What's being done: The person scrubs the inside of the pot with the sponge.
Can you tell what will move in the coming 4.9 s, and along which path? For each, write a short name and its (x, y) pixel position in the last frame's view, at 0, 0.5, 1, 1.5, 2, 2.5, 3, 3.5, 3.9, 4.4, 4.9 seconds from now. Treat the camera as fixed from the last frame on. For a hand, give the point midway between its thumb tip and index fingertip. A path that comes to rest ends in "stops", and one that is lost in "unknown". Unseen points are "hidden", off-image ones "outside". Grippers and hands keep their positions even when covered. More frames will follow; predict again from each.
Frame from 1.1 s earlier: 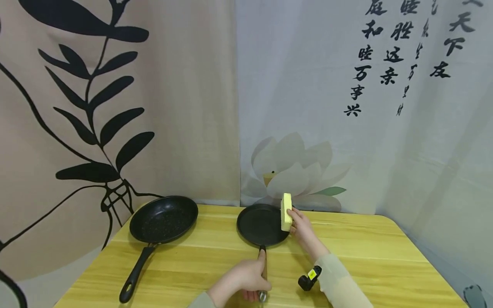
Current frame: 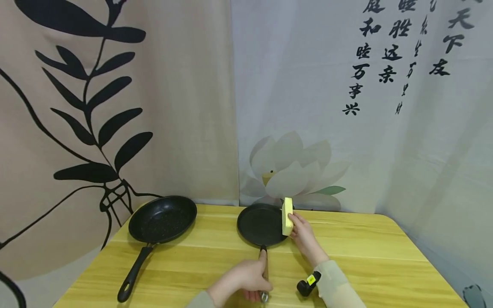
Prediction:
yellow sponge: (287, 216) (301, 219) (320, 220) (337, 220) (347, 220) (348, 220) (348, 221) (348, 219) (338, 210) (310, 202) (287, 201)
flat black pan with wooden handle: (263, 226) (277, 228) (295, 229) (310, 227) (317, 227) stops
left hand: (262, 268) (278, 271) (301, 271) (321, 271) (330, 271) (333, 271) (335, 271) (330, 269) (299, 266) (252, 268) (203, 255)
right hand: (285, 212) (299, 215) (320, 216) (337, 216) (346, 217) (347, 217) (348, 218) (346, 216) (336, 206) (309, 197) (282, 195)

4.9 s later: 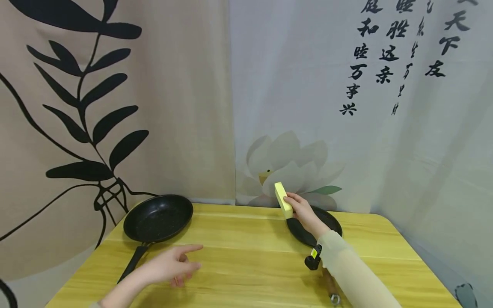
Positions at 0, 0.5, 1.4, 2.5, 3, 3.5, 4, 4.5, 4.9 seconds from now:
yellow sponge: (283, 200) (252, 200) (211, 211) (189, 219) (190, 219) (196, 221) (211, 223) (225, 224) (236, 224)
deep black frying pan with black handle: (158, 219) (158, 219) (158, 219) (161, 219) (166, 220) (172, 220) (187, 221) (201, 221) (213, 222)
left hand: (199, 255) (167, 243) (133, 250) (137, 257) (143, 258) (151, 260) (168, 260) (185, 260) (199, 261)
right hand: (279, 195) (250, 197) (207, 210) (187, 220) (187, 222) (193, 224) (208, 226) (223, 226) (234, 226)

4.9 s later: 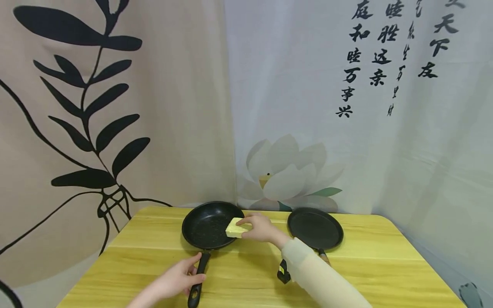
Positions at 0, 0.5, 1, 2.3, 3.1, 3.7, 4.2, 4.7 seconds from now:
yellow sponge: (236, 228) (256, 229) (270, 227) (270, 229) (265, 235) (262, 237) stops
deep black frying pan with black handle: (213, 226) (232, 226) (245, 224) stops
left hand: (200, 264) (222, 264) (241, 262) stops
right hand: (235, 229) (255, 229) (268, 228) (268, 227) (258, 232) (255, 235) (251, 238) (247, 237)

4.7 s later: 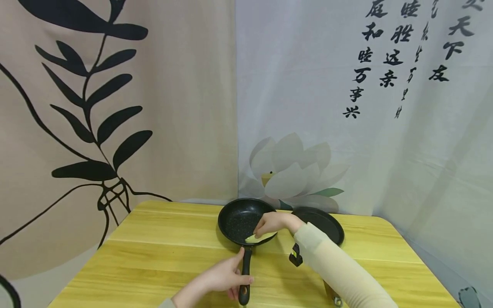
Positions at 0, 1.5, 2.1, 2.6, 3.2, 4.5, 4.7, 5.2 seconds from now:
yellow sponge: (261, 237) (249, 235) (244, 234) (243, 234) (238, 232) (234, 223) (235, 220) (236, 216)
right hand: (249, 236) (237, 232) (230, 229) (230, 230) (226, 226) (224, 214) (225, 212) (228, 212)

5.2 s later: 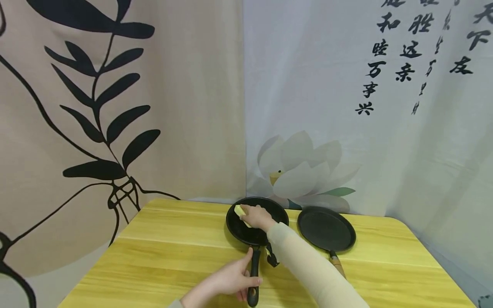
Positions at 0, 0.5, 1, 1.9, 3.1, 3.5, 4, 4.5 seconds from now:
yellow sponge: (243, 216) (253, 210) (257, 211) (266, 208) (276, 209) (276, 210) (276, 212) (277, 216)
right hand: (236, 211) (244, 214) (248, 216) (259, 211) (268, 212) (268, 212) (270, 215) (272, 217)

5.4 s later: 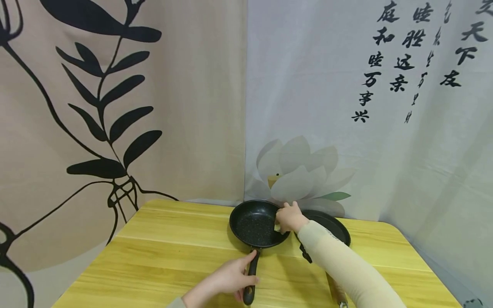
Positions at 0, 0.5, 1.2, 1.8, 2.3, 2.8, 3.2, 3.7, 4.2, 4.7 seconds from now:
yellow sponge: (278, 227) (281, 233) (278, 238) (276, 239) (271, 238) (269, 239) (267, 239) (263, 239) (257, 237) (252, 236)
right hand: (274, 230) (274, 234) (268, 239) (263, 239) (257, 239) (254, 238) (251, 236) (247, 236) (241, 233) (236, 232)

